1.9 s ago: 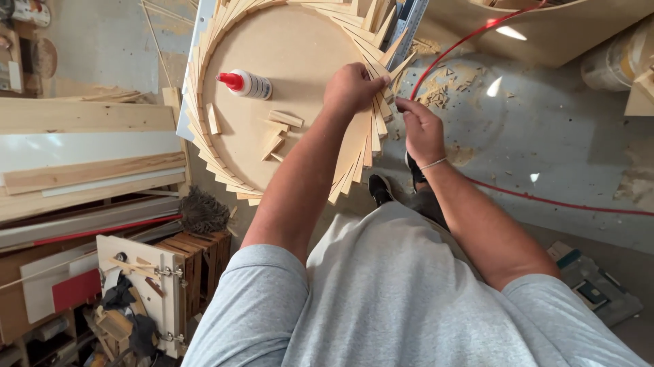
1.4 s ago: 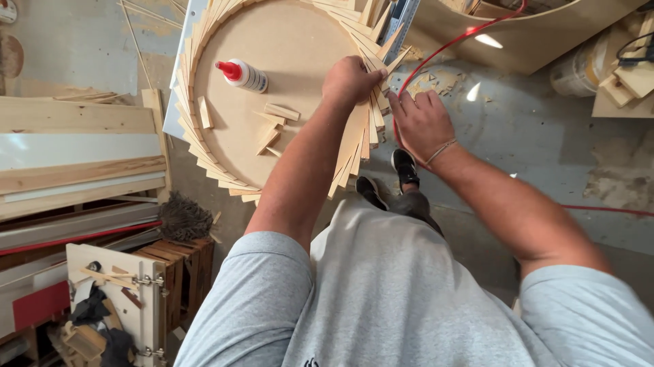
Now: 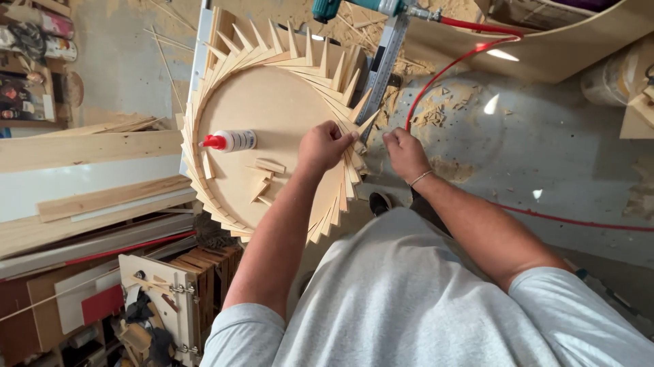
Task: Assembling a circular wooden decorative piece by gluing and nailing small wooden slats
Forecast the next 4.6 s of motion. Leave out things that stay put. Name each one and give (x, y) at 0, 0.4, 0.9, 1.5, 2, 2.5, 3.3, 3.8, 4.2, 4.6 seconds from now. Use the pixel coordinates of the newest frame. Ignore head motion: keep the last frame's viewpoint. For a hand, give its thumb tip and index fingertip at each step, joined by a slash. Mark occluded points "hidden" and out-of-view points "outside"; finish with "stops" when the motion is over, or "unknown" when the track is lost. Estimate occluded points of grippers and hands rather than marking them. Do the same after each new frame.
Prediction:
teal and silver pneumatic nail gun: (366, 6) (366, 6) outside outside (442, 161) (413, 174) (407, 175) (411, 170) (454, 162) (463, 150)
right hand: (385, 136)/(389, 145) (404, 54)/(406, 68) (350, 9)/outside (388, 7)/outside (444, 163)/(441, 164) (404, 180)/(408, 169) (392, 176)/(399, 169) (399, 183)/(408, 174) (444, 182)/(464, 181) (452, 171)/(470, 168)

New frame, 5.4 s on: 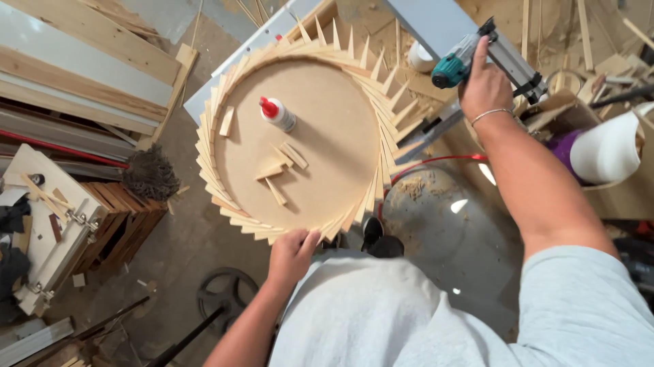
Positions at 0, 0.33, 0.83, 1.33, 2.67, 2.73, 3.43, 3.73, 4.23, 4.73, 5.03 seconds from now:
teal and silver pneumatic nail gun: (478, 57) (457, 40) (456, 48) (461, 69) stops
tapered wooden slat: (275, 191) (275, 191) (275, 191) (275, 191) (275, 191) (275, 191) (275, 191) (275, 191) (276, 190) (325, 193) (369, 221)
left hand: (316, 231)/(300, 251) (277, 247)/(266, 269) (306, 222)/(298, 232) (357, 210)/(352, 192) (356, 215)/(350, 196) (355, 213)/(351, 195) (358, 200)/(352, 192) (331, 207)/(326, 200) (268, 182)/(263, 186) (319, 209)/(321, 210) (358, 236)/(350, 227)
right hand: (471, 83)/(487, 34) (462, 56)/(467, 18) (443, 72)/(477, 37) (419, 158)/(418, 167) (424, 136)/(422, 142) (432, 139)/(430, 141) (414, 194)/(414, 212) (415, 197)/(415, 207) (390, 214)/(400, 232) (371, 227)/(370, 218) (382, 221)/(373, 211)

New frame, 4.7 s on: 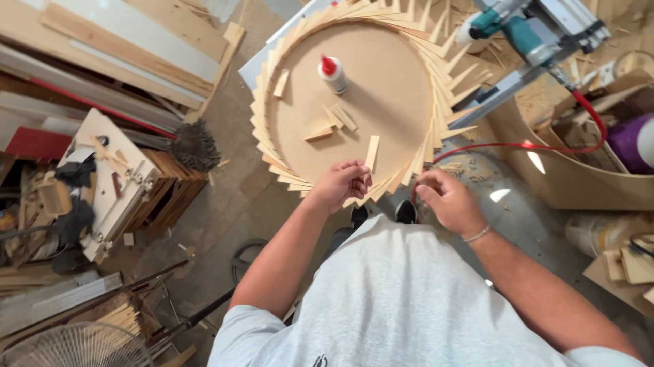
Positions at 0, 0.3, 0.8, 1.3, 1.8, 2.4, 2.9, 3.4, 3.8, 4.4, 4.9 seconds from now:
tapered wooden slat: (372, 154) (415, 182) (438, 188) (438, 173) (435, 168) stops
left hand: (366, 169)/(368, 171) (404, 195)/(397, 186) (428, 198)/(424, 187) (415, 166)/(411, 153) (415, 158)/(414, 155) (427, 163)/(415, 157) (426, 164)/(411, 157) (427, 166)/(411, 157) stops
right hand: (417, 188)/(416, 180) (430, 181)/(420, 174) (444, 189)/(437, 183) (444, 172)/(441, 171) (438, 167)/(436, 166) (440, 167)/(438, 166) (437, 166)/(437, 164) (452, 167)/(432, 164) (464, 176)/(417, 166) (452, 188)/(419, 168) (450, 194)/(422, 171)

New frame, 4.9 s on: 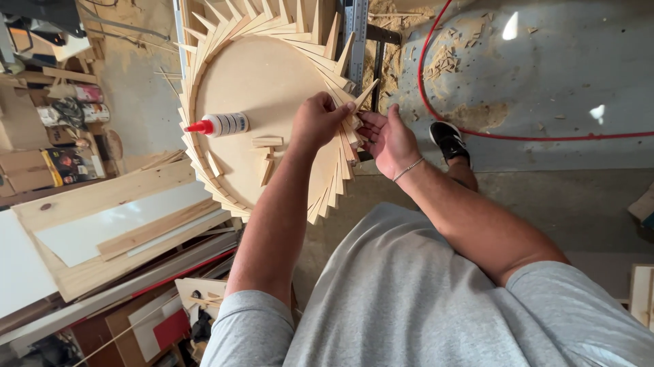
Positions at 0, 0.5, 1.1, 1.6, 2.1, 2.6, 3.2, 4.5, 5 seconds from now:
right hand: (400, 103)/(359, 112) (399, 105)/(360, 112) (395, 112)/(359, 113) (394, 112)/(356, 111) (418, 97)/(387, 98) (367, 184)/(357, 185) (360, 195)/(355, 201) (348, 218)/(338, 199) (359, 193)/(351, 186)

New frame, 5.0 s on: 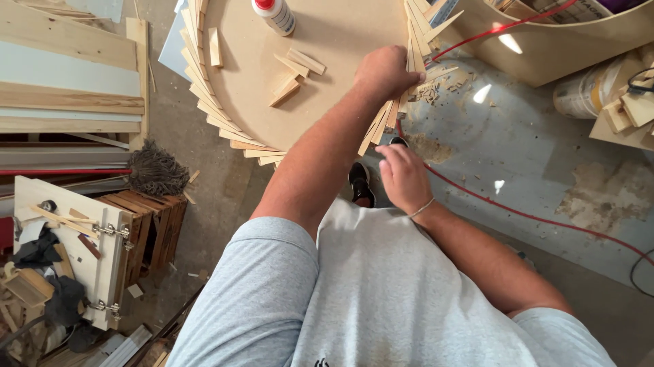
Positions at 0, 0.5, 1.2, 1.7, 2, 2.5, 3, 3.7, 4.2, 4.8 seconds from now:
tapered wooden slat: (439, 74) (443, 74) (437, 73) (437, 74) (436, 75) (437, 74) (429, 76) (431, 78) (461, 75) (437, 60)
left hand: (425, 76)/(401, 70) (422, 81)/(399, 77) (420, 80)/(397, 76) (420, 80)/(397, 77) (422, 79)/(398, 75) (423, 79)/(398, 75) (419, 81)/(396, 78) (423, 80)/(400, 77) (423, 53)/(405, 74) (433, 36)/(405, 73)
right hand: (385, 160)/(378, 150) (430, 115)/(424, 98) (421, 100)/(415, 89) (443, 92)/(452, 77) (415, 83)/(449, 62) (418, 80)/(452, 60) (410, 90)/(458, 63) (437, 63)/(452, 56) (486, 65)/(495, 57) (450, 46)/(465, 32)

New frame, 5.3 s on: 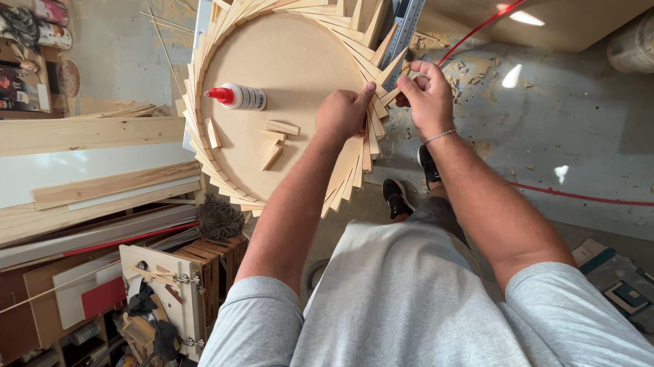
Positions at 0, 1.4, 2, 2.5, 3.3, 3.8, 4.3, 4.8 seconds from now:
teal and silver pneumatic nail gun: hidden hidden hidden hidden outside outside outside (485, 126)
left hand: (373, 82)/(361, 120) (383, 102)/(366, 120) (385, 103)/(366, 121) (377, 99)/(365, 120) (381, 97)/(364, 117) stops
right hand: (401, 77)/(409, 66) (427, 91)/(398, 102) (442, 94)/(427, 137) (403, 75)/(412, 67) outside/(455, 36) unknown

